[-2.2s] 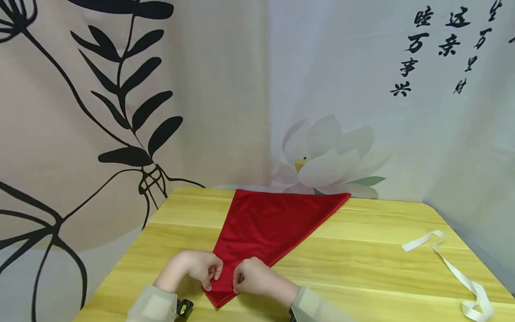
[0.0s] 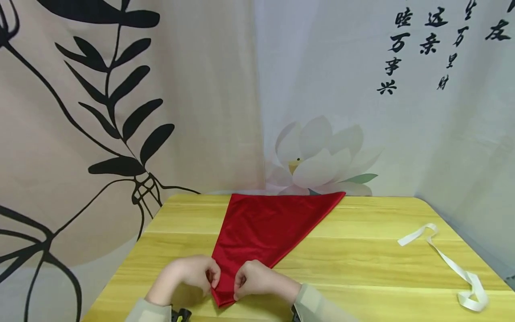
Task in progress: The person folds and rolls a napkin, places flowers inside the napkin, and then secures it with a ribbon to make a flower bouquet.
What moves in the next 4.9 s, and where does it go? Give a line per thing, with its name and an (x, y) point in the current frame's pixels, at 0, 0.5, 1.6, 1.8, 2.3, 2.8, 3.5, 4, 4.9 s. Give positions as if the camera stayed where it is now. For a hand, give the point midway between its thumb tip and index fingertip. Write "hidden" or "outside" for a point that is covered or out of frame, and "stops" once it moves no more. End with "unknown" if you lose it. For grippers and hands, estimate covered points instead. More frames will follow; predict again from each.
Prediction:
left hand: (203, 289) (214, 275) (231, 256) (231, 254) (229, 264) (234, 282) (237, 282) (238, 281) (225, 267)
right hand: (231, 295) (229, 301) (238, 279) (238, 279) (240, 280) (243, 278) (253, 271) (256, 273) (250, 277)

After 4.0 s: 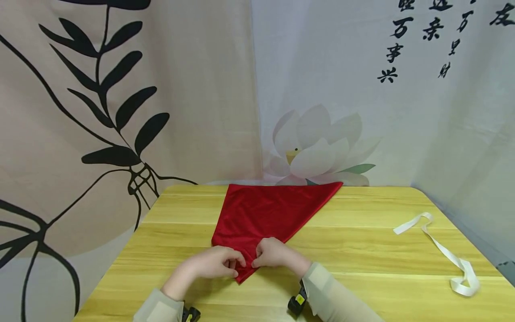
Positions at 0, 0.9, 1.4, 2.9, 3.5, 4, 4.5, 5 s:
left hand: (236, 271) (223, 258) (222, 264) (231, 250) (237, 240) (248, 232) (248, 248) (251, 252)
right hand: (254, 263) (248, 267) (245, 268) (245, 269) (253, 254) (255, 252) (258, 253) (261, 247)

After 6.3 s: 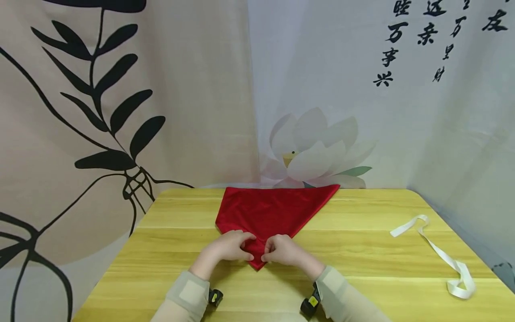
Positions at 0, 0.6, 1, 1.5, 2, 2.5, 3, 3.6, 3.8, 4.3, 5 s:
left hand: (249, 249) (235, 240) (234, 243) (240, 253) (240, 251) (241, 248) (241, 246) (241, 241) (240, 238) (246, 228) (255, 224)
right hand: (260, 257) (260, 259) (260, 259) (260, 258) (260, 259) (257, 263) (258, 256) (263, 247) (262, 246) (266, 241) (272, 242)

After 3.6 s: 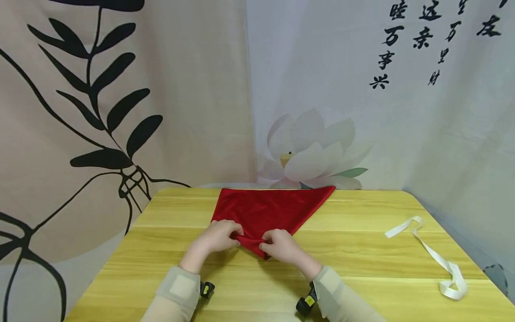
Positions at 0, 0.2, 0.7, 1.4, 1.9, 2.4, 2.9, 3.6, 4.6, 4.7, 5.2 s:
left hand: (237, 240) (236, 238) (242, 228) (251, 224) (252, 238) (259, 251) (262, 258) (259, 251) (239, 225) (240, 226) (260, 241)
right hand: (258, 246) (258, 246) (262, 241) (268, 242) (271, 245) (275, 245) (276, 240) (268, 249) (265, 255) stops

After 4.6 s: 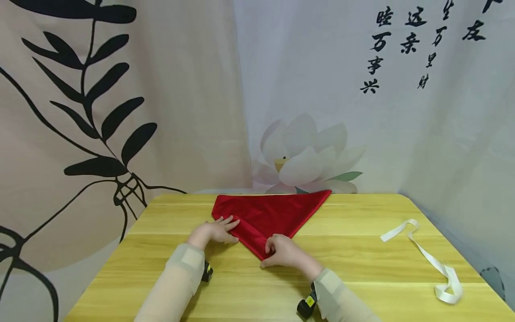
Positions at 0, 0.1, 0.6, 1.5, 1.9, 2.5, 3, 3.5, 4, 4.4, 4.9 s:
left hand: (234, 230) (235, 231) (255, 246) (253, 248) (253, 245) (253, 243) (252, 244) (252, 238) (253, 233) stops
right hand: (260, 259) (260, 260) (261, 261) (265, 257) (265, 257) (266, 255) (267, 252) (271, 246) stops

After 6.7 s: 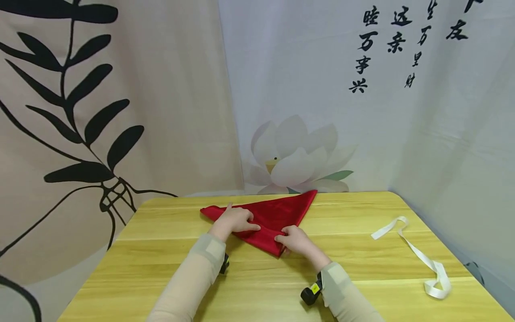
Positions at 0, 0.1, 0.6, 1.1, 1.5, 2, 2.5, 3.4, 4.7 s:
left hand: (249, 227) (249, 226) (252, 228) (260, 233) (260, 234) unknown

